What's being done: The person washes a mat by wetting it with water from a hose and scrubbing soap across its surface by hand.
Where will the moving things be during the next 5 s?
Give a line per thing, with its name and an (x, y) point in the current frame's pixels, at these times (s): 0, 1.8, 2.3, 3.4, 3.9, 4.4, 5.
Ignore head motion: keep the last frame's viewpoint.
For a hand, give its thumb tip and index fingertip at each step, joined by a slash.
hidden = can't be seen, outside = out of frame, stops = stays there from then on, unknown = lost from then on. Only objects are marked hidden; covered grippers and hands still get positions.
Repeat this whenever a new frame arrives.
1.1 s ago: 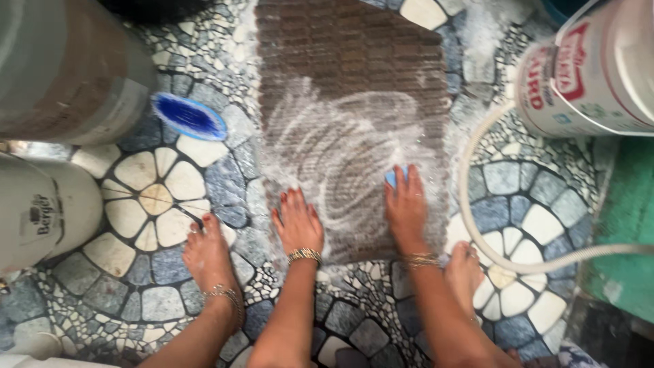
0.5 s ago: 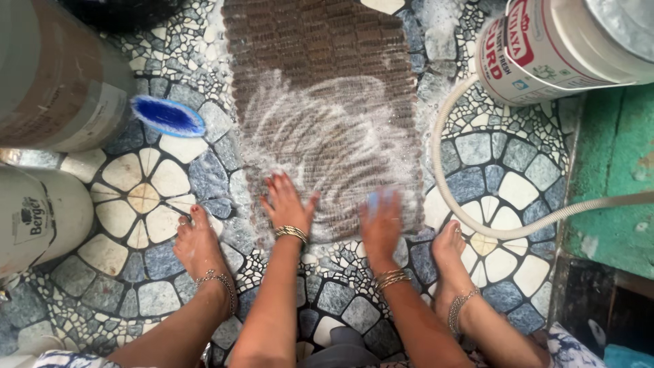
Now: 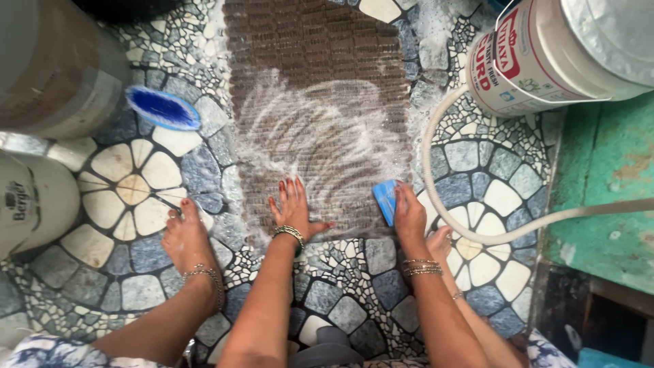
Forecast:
brown woven mat: (319, 114) (319, 114) (319, 114) (316, 135) (306, 169) (306, 170) (301, 172)
blue soap bar: (388, 201) (318, 123) (366, 79) (297, 111) (256, 157) (224, 178) (191, 143)
left hand: (334, 229)/(295, 177) (321, 254)/(297, 190) (322, 251)/(301, 188) (337, 242)/(324, 238) (334, 266)/(336, 261) (307, 262)/(300, 206) (299, 266)/(300, 208)
right hand: (397, 194)/(399, 185) (317, 144)/(319, 134) (357, 107)/(368, 88) (309, 134)/(302, 123) (274, 170)/(267, 158) (249, 195)/(234, 180) (220, 158)/(203, 153)

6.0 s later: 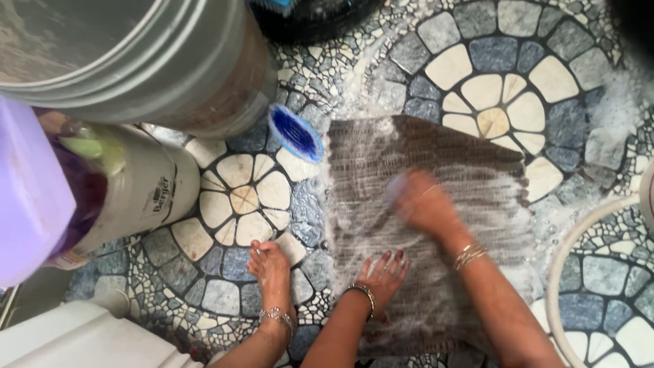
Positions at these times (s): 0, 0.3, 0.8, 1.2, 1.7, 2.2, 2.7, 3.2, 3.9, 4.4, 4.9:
brown woven mat: (429, 237) (429, 237) (427, 257) (433, 258) (444, 239) stops
blue soap bar: (401, 188) (427, 186) (437, 201) (437, 201) (404, 199) (450, 148) (505, 124) (526, 126) (506, 139) (508, 132) (495, 139)
right hand: (397, 203)/(394, 186) (435, 159)/(452, 151) (451, 218)/(470, 202) (488, 186)/(489, 173) (378, 213)/(378, 189) (437, 156)/(444, 149) (476, 133)/(478, 126) (485, 141)/(493, 116) (479, 145)/(489, 136) (478, 141)/(498, 122) (469, 149)/(477, 126)

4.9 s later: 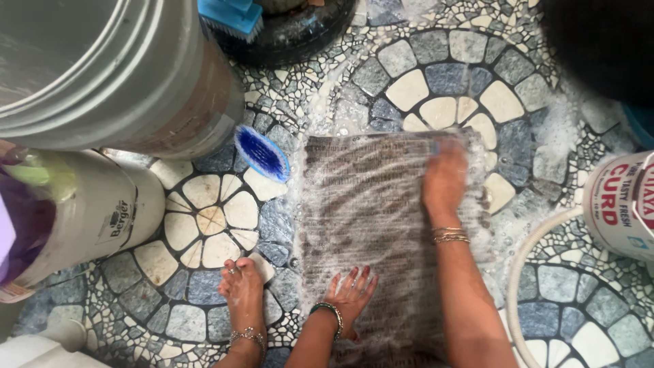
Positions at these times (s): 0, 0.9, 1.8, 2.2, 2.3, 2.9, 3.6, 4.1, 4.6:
brown woven mat: (393, 248) (393, 248) (393, 248) (393, 248) (393, 248) (393, 248) (413, 240) (436, 176) (430, 179)
blue soap bar: (439, 149) (312, 171) (433, 147) (364, 158) (430, 136) (464, 199) (451, 259) (421, 216) (494, 249)
blue oval scrub brush: (263, 153) (263, 153) (263, 153) (263, 153) (263, 153) (263, 153) (263, 153) (263, 153) (270, 142)
left hand: (357, 343)/(375, 276) (361, 264)/(314, 202) (361, 257)/(316, 194) (356, 259)/(316, 195) (357, 258)/(316, 194) (354, 258)/(317, 195) (355, 234)/(328, 184) (380, 170)/(359, 130) (289, 161)/(256, 132)
right hand: (422, 160)/(427, 138) (326, 184)/(310, 167) (409, 161)/(416, 145) (370, 175)/(368, 150) (419, 152)/(426, 130) (449, 210)/(462, 197) (439, 262)/(453, 246) (412, 219)/(426, 205) (477, 252)/(503, 234)

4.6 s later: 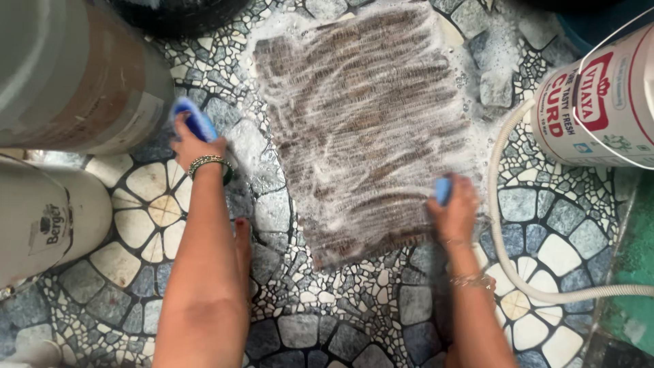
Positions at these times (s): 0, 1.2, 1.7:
brown woven mat: (368, 133) (368, 133) (372, 120)
blue soap bar: (443, 190) (556, 242) (556, 242)
blue oval scrub brush: (196, 122) (382, 196) (405, 151)
left hand: (225, 140)/(181, 114) (364, 190)/(338, 160) (349, 166)/(330, 125)
right hand: (429, 197)/(449, 173) (370, 210)/(392, 166) (388, 161)/(400, 134)

